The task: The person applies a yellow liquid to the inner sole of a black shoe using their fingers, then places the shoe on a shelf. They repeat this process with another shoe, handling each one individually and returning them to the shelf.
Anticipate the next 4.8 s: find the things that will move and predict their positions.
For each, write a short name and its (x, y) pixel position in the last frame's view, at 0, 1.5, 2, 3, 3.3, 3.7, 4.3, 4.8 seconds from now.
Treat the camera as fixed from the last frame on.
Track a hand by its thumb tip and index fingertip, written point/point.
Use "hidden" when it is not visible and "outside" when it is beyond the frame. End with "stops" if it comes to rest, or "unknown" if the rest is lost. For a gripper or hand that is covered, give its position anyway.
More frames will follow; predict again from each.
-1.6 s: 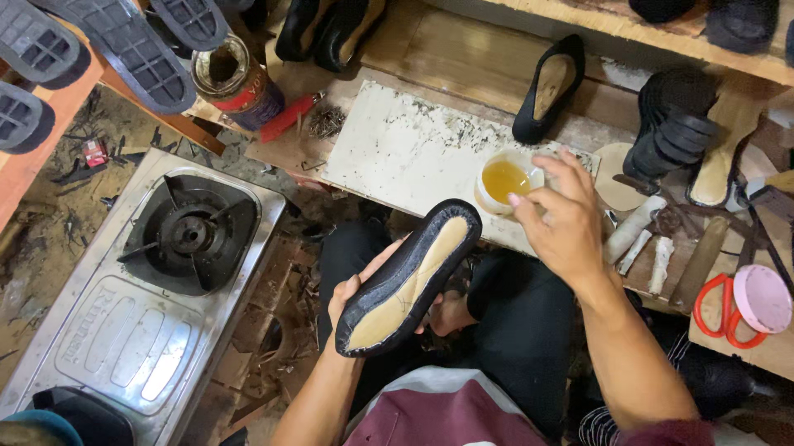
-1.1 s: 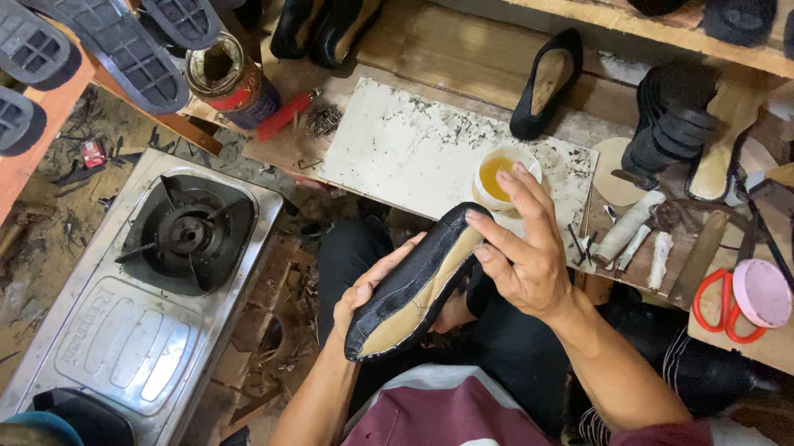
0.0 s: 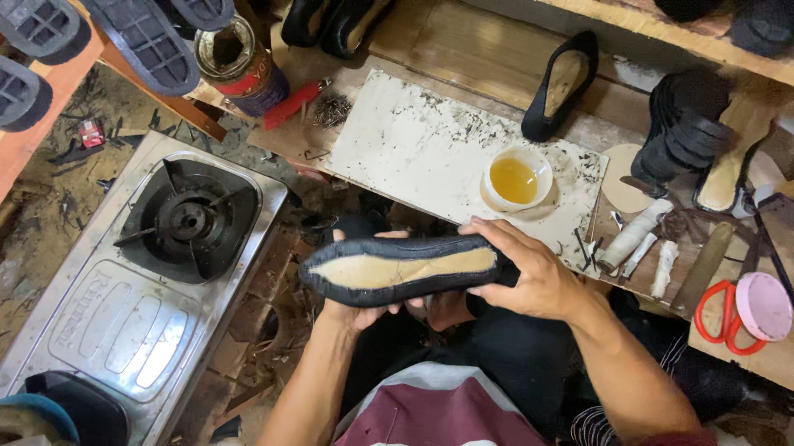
black flat shoe with tan sole: (407, 269) (428, 282) (434, 282) (419, 247) (400, 222) (397, 168) (402, 25) (395, 22)
left hand: (342, 230)/(410, 231) (394, 264)/(440, 243) (419, 245)/(451, 236) (397, 211)/(425, 222) (381, 205)/(389, 185) (346, 209)/(355, 188) (354, 229)/(356, 212) (353, 232)/(358, 218)
right hand: (480, 291)/(475, 218) (477, 241)/(467, 206) (459, 263)/(446, 240) (453, 316)/(455, 259) (426, 312)/(459, 235) (433, 236)/(460, 187) (396, 52)/(448, 44) (389, 53)/(439, 46)

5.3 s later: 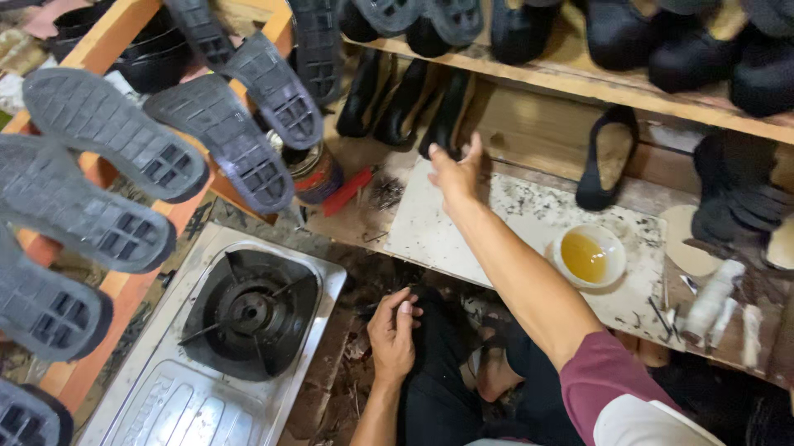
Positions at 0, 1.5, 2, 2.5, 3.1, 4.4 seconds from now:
black flat shoe with tan sole: (608, 157) (465, 333) (469, 363) (493, 360) (515, 377) (476, 364)
left hand: (405, 304)/(409, 290) (455, 339)/(460, 300) (451, 358)/(473, 318) (477, 355)/(499, 312) (507, 371)/(515, 322) (459, 361)/(465, 304)
right hand: (432, 146)/(478, 129) (528, 358)/(523, 309) (548, 274)/(560, 239) (580, 260)/(593, 268) (544, 401)/(530, 366) (558, 277)/(571, 248)

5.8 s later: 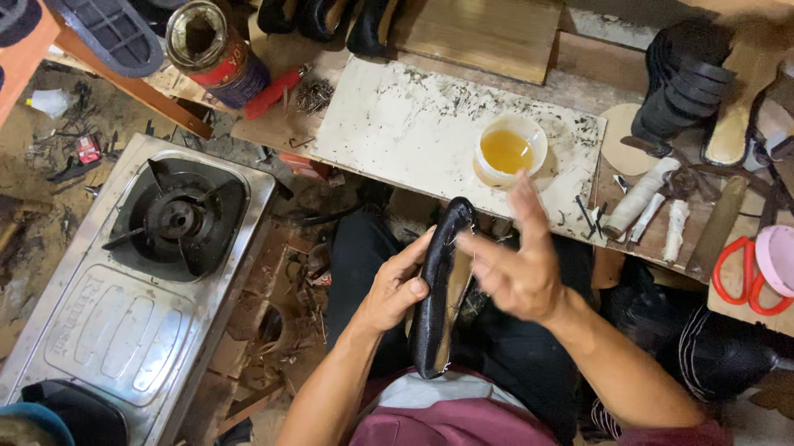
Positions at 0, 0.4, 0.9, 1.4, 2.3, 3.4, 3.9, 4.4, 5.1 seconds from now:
black flat shoe with tan sole: (443, 286) (442, 288) (440, 288) (416, 269) (439, 282) (436, 272) (427, 262) (440, 270) (447, 263)
left hand: (424, 286)/(439, 228) (425, 280)/(440, 227) (426, 267)/(439, 220) (378, 238)/(409, 229) (413, 283)/(430, 245) (411, 260)/(425, 236) (400, 269)/(412, 232) (415, 286)/(428, 240) (420, 274)/(432, 233)
right hand: (478, 255)/(464, 233) (477, 247)/(463, 225) (461, 262)/(446, 246) (487, 191)/(490, 170) (460, 267)/(442, 243) (441, 315)/(427, 293) (492, 190)/(514, 159) (451, 296)/(439, 264) (453, 309)/(437, 294)

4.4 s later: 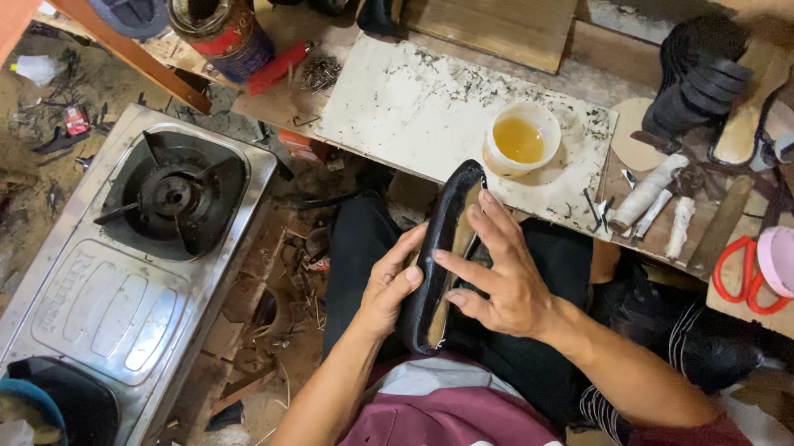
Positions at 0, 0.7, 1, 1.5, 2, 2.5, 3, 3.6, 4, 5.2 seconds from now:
black flat shoe with tan sole: (443, 258) (450, 252) (449, 247) (434, 239) (447, 221) (452, 224) (459, 236) (463, 239) (468, 254) (405, 267)
left hand: (418, 273)/(431, 227) (423, 261)/(436, 220) (423, 255)/(434, 218) (405, 246)/(416, 208) (417, 232)/(427, 192) (423, 232)/(436, 193) (433, 231)/(452, 202) (433, 248)/(448, 207) (440, 263)/(456, 221) (376, 255)/(412, 212)
right hand: (454, 284)/(444, 251) (455, 298)/(440, 281) (451, 310)/(434, 292) (515, 169)/(528, 161) (450, 324)/(435, 285) (456, 319)/(437, 298) (451, 323)/(434, 302) (466, 305)/(451, 284) (476, 284)/(464, 262) (493, 177)/(514, 152)

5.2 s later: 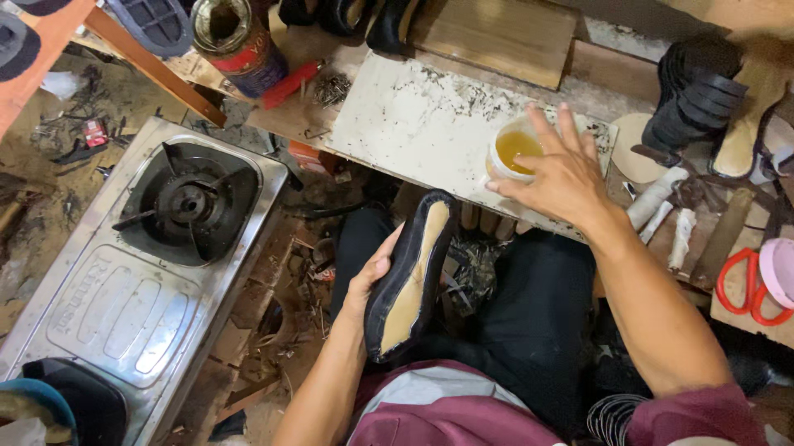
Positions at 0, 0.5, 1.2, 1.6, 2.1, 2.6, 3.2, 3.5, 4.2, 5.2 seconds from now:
black flat shoe with tan sole: (411, 275) (424, 279) (430, 280) (433, 280) (422, 281) (427, 276) (437, 277) (437, 278) (440, 281) (423, 256)
left hand: (382, 262)/(418, 222) (400, 265)/(422, 224) (413, 272)/(428, 225) (415, 268)/(430, 226) (401, 260)/(432, 221) (403, 259)/(418, 220) (415, 262)/(432, 222) (417, 262)/(433, 223) (424, 269)/(437, 226) (397, 248)/(404, 206)
right hand: (497, 189)/(518, 165) (484, 243)/(473, 212) (478, 238)/(473, 210) (472, 237)/(469, 211) (477, 238)/(471, 211) (515, 178)/(524, 172) (465, 246)/(458, 209) (474, 245)/(462, 222) (481, 233)/(474, 213) (505, 218)/(499, 219)

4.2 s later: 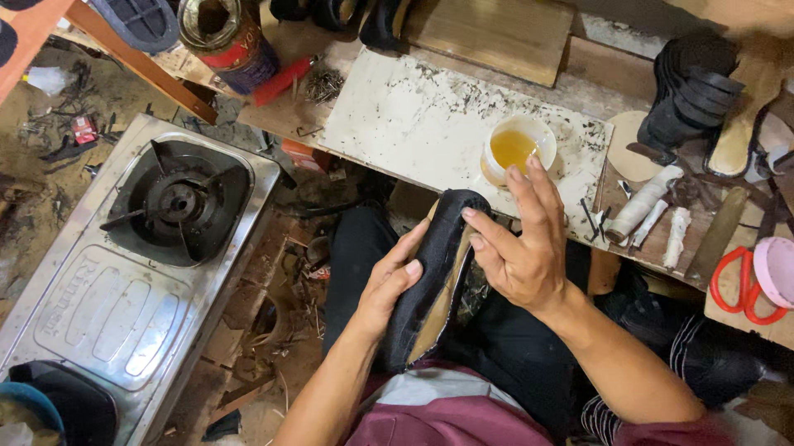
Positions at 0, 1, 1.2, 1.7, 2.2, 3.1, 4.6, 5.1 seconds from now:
black flat shoe with tan sole: (434, 280) (418, 255) (426, 255) (431, 256) (439, 261) (421, 251) (445, 242) (433, 239)
left hand: (419, 268)/(432, 225) (391, 247)/(399, 205) (400, 250)/(408, 204) (406, 253)/(410, 206) (415, 257)/(421, 210) (389, 247)/(406, 206) (416, 234)/(432, 195) (398, 228)/(422, 195)
right hand: (476, 232)/(469, 212) (500, 217)/(494, 217) (447, 297)/(436, 263) (448, 292)/(431, 272) (461, 264)/(448, 244) (492, 176)/(508, 147) (439, 312)/(423, 293) (515, 181)/(527, 171)

